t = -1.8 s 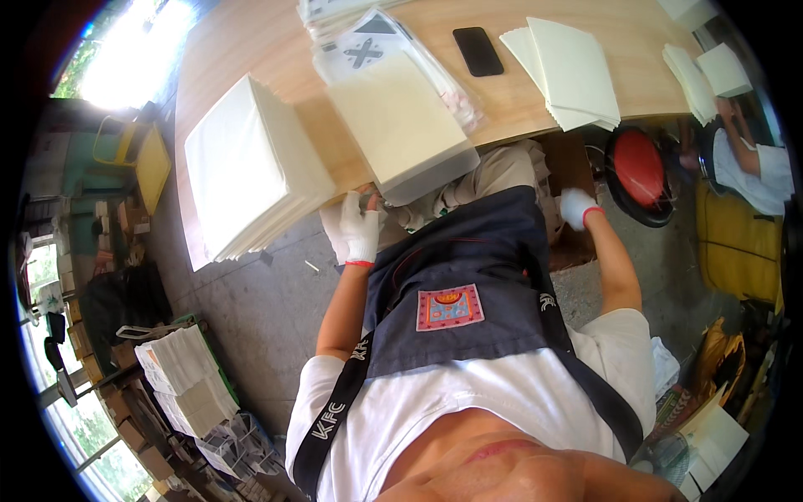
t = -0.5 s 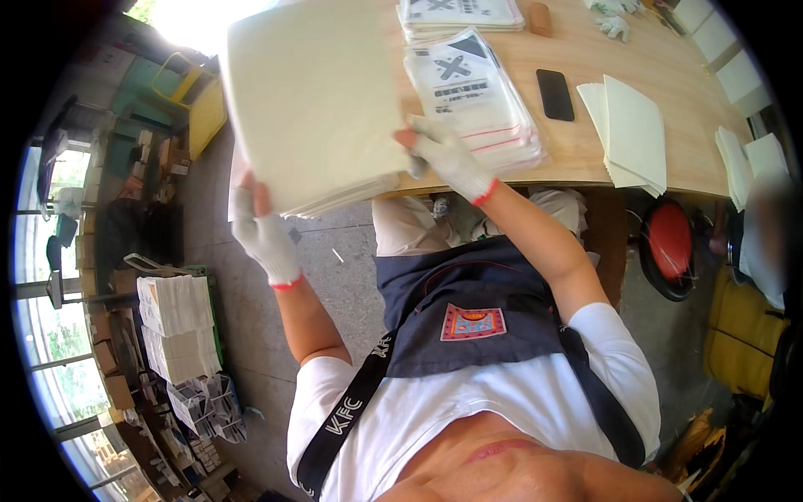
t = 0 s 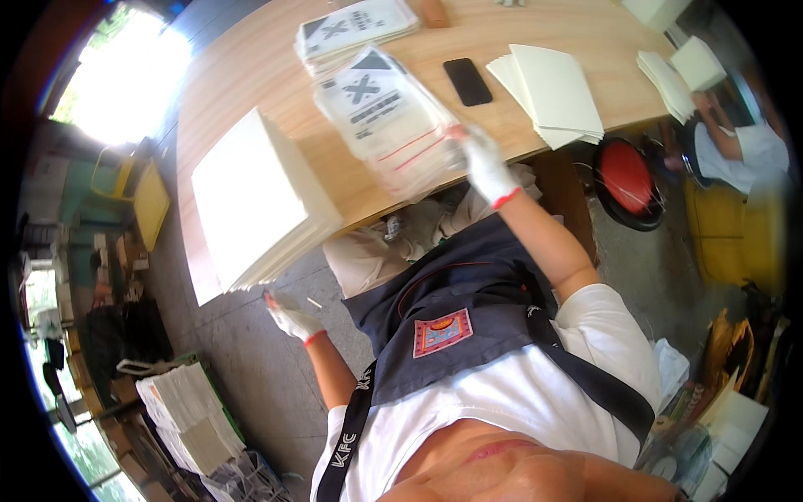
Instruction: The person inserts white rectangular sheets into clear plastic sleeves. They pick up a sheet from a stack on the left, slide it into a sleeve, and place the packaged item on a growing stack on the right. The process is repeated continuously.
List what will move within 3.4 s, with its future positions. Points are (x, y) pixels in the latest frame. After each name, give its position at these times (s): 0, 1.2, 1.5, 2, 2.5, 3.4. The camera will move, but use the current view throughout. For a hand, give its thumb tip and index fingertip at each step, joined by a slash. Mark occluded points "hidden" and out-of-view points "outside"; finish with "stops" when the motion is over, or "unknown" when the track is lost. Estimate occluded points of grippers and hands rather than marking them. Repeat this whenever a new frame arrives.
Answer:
white rectangular sheet: (556, 90) (552, 84) (473, 169) (466, 158) (466, 166) (403, 145)
clear plastic sleeve: (386, 119) (386, 119) (389, 108) (392, 112) (380, 111) (398, 138)
left hand: (274, 302)/(269, 291) (376, 149)/(376, 135) (367, 148)/(369, 136) (355, 145)/(362, 130) (384, 170)/(372, 149) (437, 211)/(441, 206)
right hand: (458, 130)/(452, 133) (582, 128)/(575, 126) (530, 177)/(513, 168) (505, 193)/(502, 194) (499, 206)/(492, 206) (446, 188)/(436, 189)

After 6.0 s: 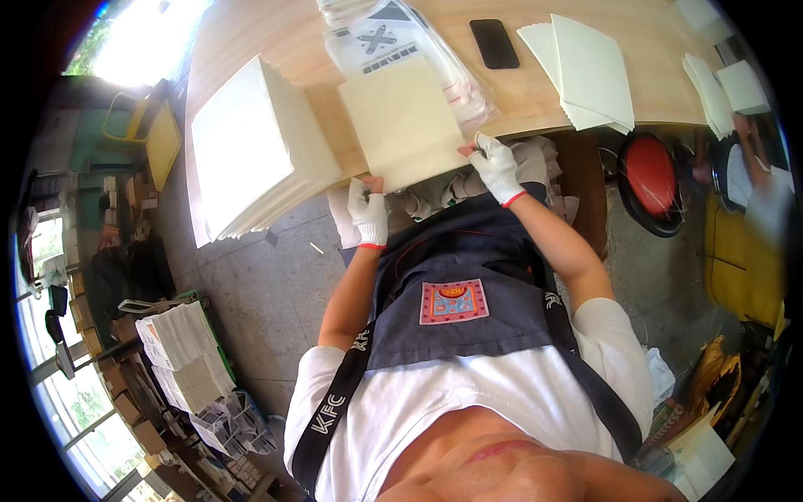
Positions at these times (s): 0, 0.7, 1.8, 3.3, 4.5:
white rectangular sheet: (401, 123) (253, 131) (237, 148) stops
clear plastic sleeve: (401, 123) (253, 131) (237, 148) stops
white rectangular sheet: (592, 72) (592, 72) (591, 68) (469, 140) (435, 133)
clear plastic sleeve: hidden (404, 75) (404, 75) (393, 70) (409, 101)
left hand: (382, 182)/(376, 181) (217, 222)/(216, 207) (380, 178)/(383, 164) (367, 120)/(379, 106) (435, 172)/(443, 162)
right hand: (468, 156)/(474, 151) (349, 138)/(352, 145) (594, 98)/(585, 93) (526, 171)/(518, 158) (472, 172)/(466, 167)

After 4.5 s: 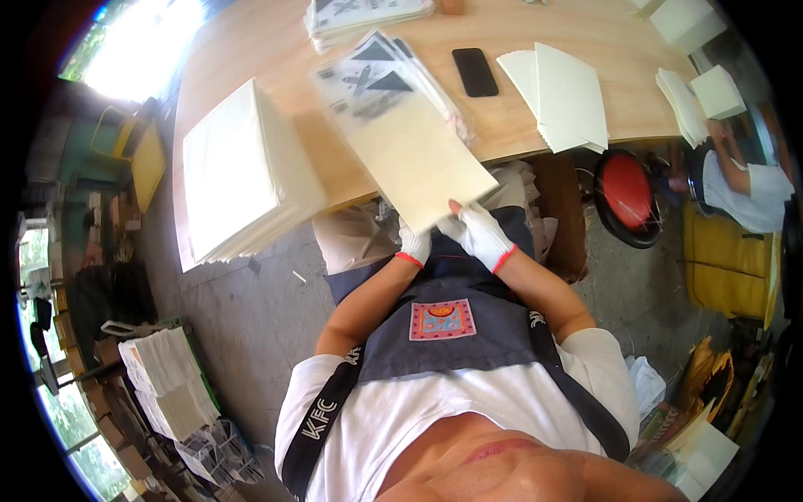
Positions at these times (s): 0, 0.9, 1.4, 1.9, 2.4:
white rectangular sheet: (420, 161) (389, 133) (387, 140) (386, 154) (229, 171)
clear plastic sleeve: (395, 129) (392, 130) (390, 142) (385, 153) (259, 146)
left hand: (419, 198)/(426, 189) (379, 207)/(387, 209) (374, 206)/(378, 197) (364, 209)/(360, 207) (231, 233)/(222, 210)
right hand: (454, 198)/(449, 193) (407, 214)/(407, 204) (516, 201)/(518, 191) (453, 175)/(458, 180) (362, 159)/(359, 172)

